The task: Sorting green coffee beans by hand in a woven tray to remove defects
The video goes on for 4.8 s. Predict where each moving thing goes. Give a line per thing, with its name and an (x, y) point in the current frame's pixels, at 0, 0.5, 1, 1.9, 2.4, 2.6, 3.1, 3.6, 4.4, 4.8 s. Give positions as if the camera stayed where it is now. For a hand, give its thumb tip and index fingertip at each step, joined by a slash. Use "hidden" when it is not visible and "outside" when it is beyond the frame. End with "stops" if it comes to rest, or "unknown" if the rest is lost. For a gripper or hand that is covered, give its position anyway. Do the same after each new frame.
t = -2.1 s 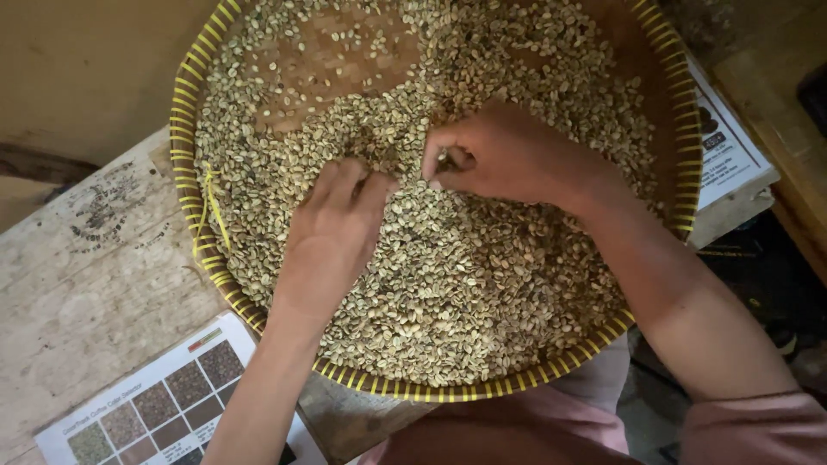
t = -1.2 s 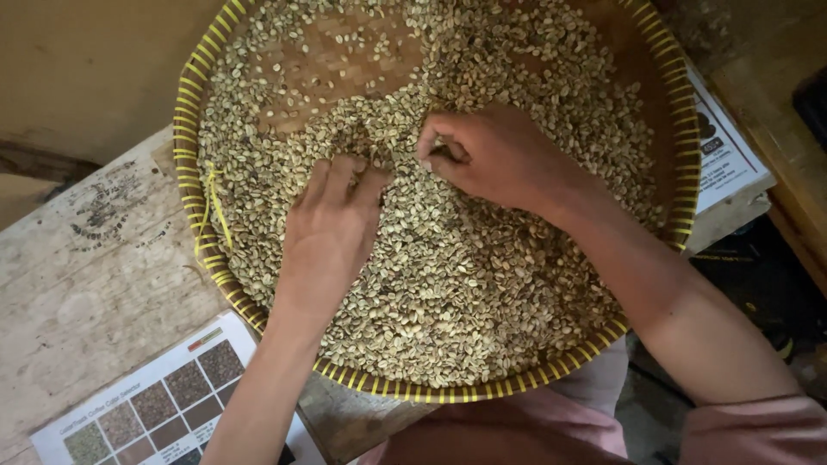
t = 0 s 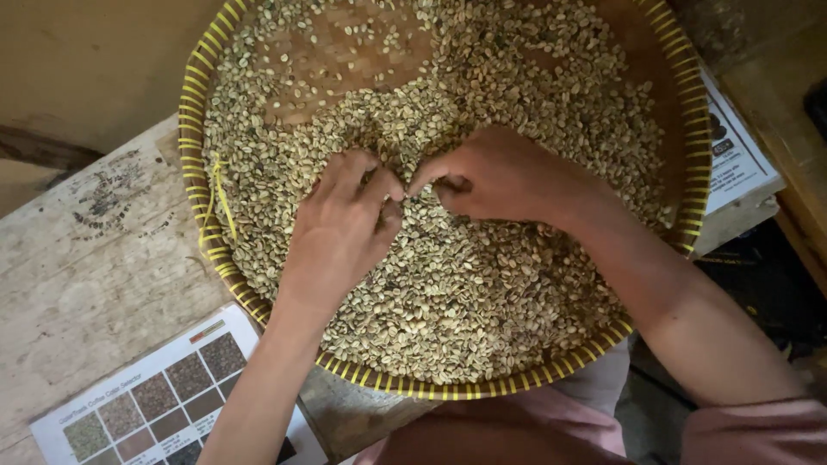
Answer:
left hand: (387, 205)/(391, 193) (407, 207)/(404, 202) (398, 187)/(395, 190) (394, 179)/(387, 168) (370, 190)/(405, 170) (346, 203)/(408, 178) (364, 188)/(391, 179) (398, 198)/(397, 186) (372, 196)/(390, 188) (398, 206)/(398, 200)
right hand: (442, 195)/(410, 198) (443, 180)/(422, 182) (444, 176)/(421, 169) (415, 188)/(403, 180) (455, 128)/(472, 165) (468, 97)/(474, 152) (437, 158)/(417, 172) (436, 196)/(428, 195) (430, 204)/(419, 203) (434, 194)/(423, 199)

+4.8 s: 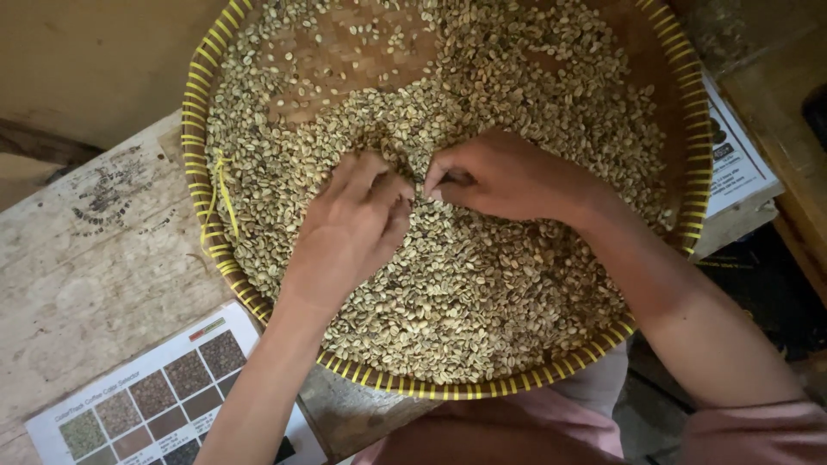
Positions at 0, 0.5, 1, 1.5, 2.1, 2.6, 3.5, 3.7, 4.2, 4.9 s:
handful of defective coffee beans: hidden hidden hidden hidden hidden (482, 159) (506, 105) (508, 108) (516, 106) (543, 73)
left hand: (403, 204)/(403, 199) (384, 187)/(398, 187) (395, 200)/(411, 196) (393, 209)/(406, 205) (403, 209)/(406, 202) (409, 205)/(411, 192) (390, 203)/(411, 187) stops
right hand: (438, 193)/(427, 198) (437, 188)/(425, 191) (439, 191)/(420, 188) (434, 198)/(423, 197) (442, 172)/(445, 184) (464, 148)/(459, 154) (503, 47)/(452, 58) (505, 39)/(443, 62) (503, 50)/(445, 49) outside

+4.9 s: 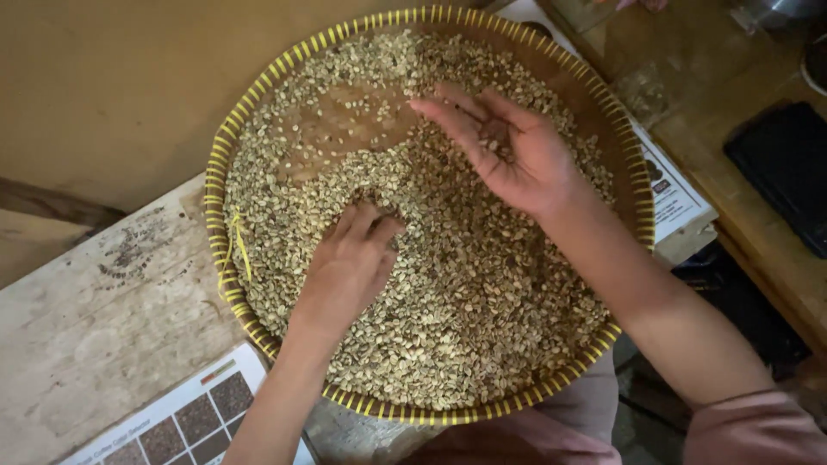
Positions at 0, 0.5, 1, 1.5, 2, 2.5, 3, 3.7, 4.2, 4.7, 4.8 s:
left hand: (384, 248)/(399, 232) (384, 254)/(396, 241) (386, 245)/(402, 231) (391, 254)/(404, 241) (393, 250)/(410, 243) (393, 253)/(406, 241) (387, 251)/(404, 240) (380, 243)/(401, 230) (434, 387)/(348, 241) (363, 306)/(298, 191) (336, 295)/(294, 180)
right hand: (489, 88)/(433, 88) (504, 115)/(525, 131) (721, 24)/(738, 49) outside outside outside outside (467, 248)/(476, 155) (476, 380)/(460, 238) (493, 237)/(492, 113) (494, 221)/(483, 105)

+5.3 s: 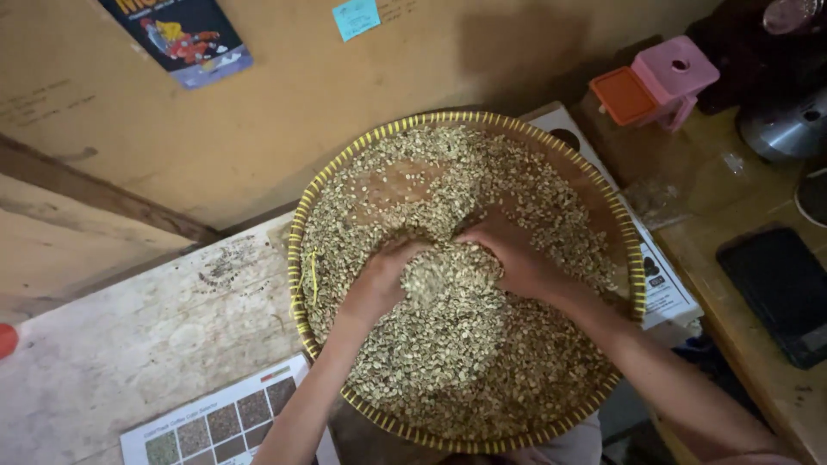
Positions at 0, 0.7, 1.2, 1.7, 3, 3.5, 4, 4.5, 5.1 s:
left hand: (406, 290)/(435, 235) (420, 227)/(404, 189) (458, 258)/(459, 243) (352, 238)/(328, 217) (346, 294)/(340, 269) (430, 265)/(454, 248) (353, 249)/(354, 227) (391, 210)/(392, 190) (416, 231)/(444, 235)
right hand: (500, 276)/(455, 239) (472, 347)/(467, 265) (491, 280)/(465, 220) (507, 239)/(486, 220) (535, 288)/(525, 252) (542, 297)/(537, 258) (554, 278)/(577, 227) (511, 230)/(528, 186) (495, 231)/(460, 241)

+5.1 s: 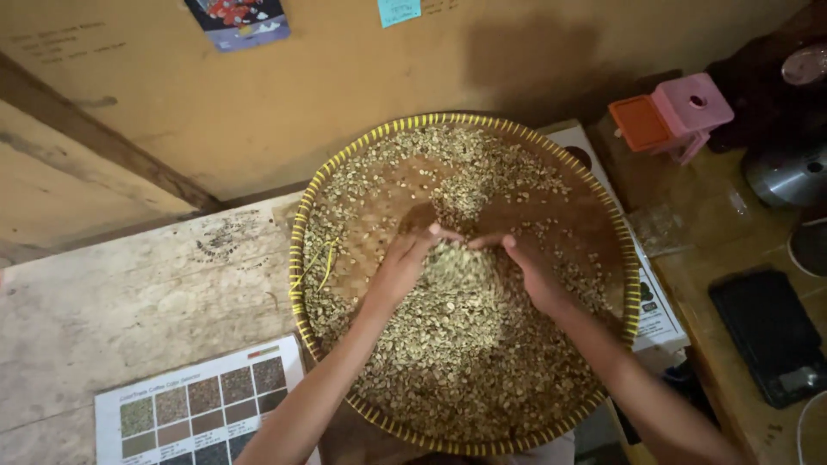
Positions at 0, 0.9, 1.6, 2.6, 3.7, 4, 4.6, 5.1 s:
pile of green coffee beans: (456, 307) (454, 296) (457, 311) (459, 315) (454, 294) stops
left hand: (432, 223)/(456, 232) (408, 161)/(414, 149) (444, 215)/(456, 217) (401, 268)/(404, 243) (468, 303)/(435, 257) (431, 281)/(403, 240) (486, 281)/(480, 236) (446, 263)/(445, 221)
right hand: (509, 234)/(470, 240) (485, 168)/(483, 140) (464, 231)/(444, 224) (505, 267)/(506, 241) (437, 310)/(431, 262) (458, 275)/(472, 223) (478, 368)/(496, 288) (461, 345)/(447, 265)

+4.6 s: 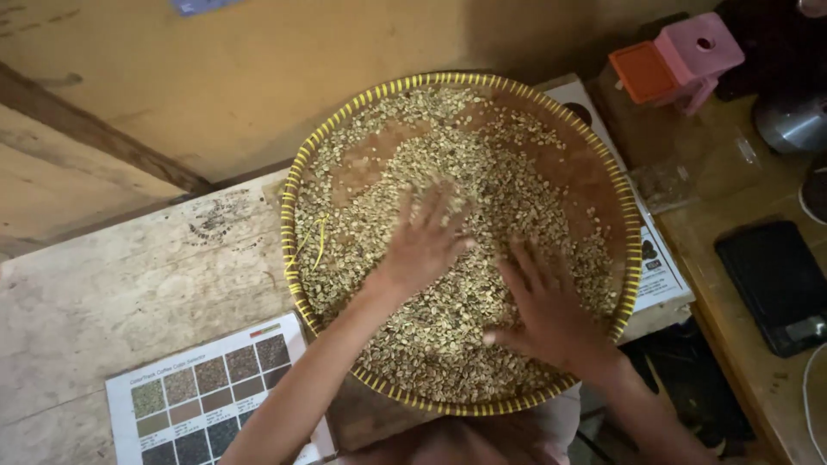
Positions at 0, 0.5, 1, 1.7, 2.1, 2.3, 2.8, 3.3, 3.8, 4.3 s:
pile of green coffee beans: (455, 258) (449, 259) (450, 255) (454, 250) (453, 248) (452, 244) (447, 249) (445, 244) (450, 239) (453, 239)
left hand: (482, 249)/(475, 204) (441, 233)/(438, 190) (436, 318)/(428, 240) (436, 307)/(420, 217) (419, 310)/(395, 244) (414, 388)/(396, 267) (392, 285)/(399, 217) (396, 287)/(383, 226) (390, 343)/(377, 231) (401, 271)/(423, 190)
right hand: (478, 337)/(493, 255) (461, 316)/(442, 235) (497, 330)/(492, 257) (499, 292)/(495, 205) (492, 356)/(492, 263) (477, 400)/(480, 288) (493, 247)/(460, 199) (501, 314)/(509, 229) (539, 333)/(545, 219) (489, 272)/(471, 175)

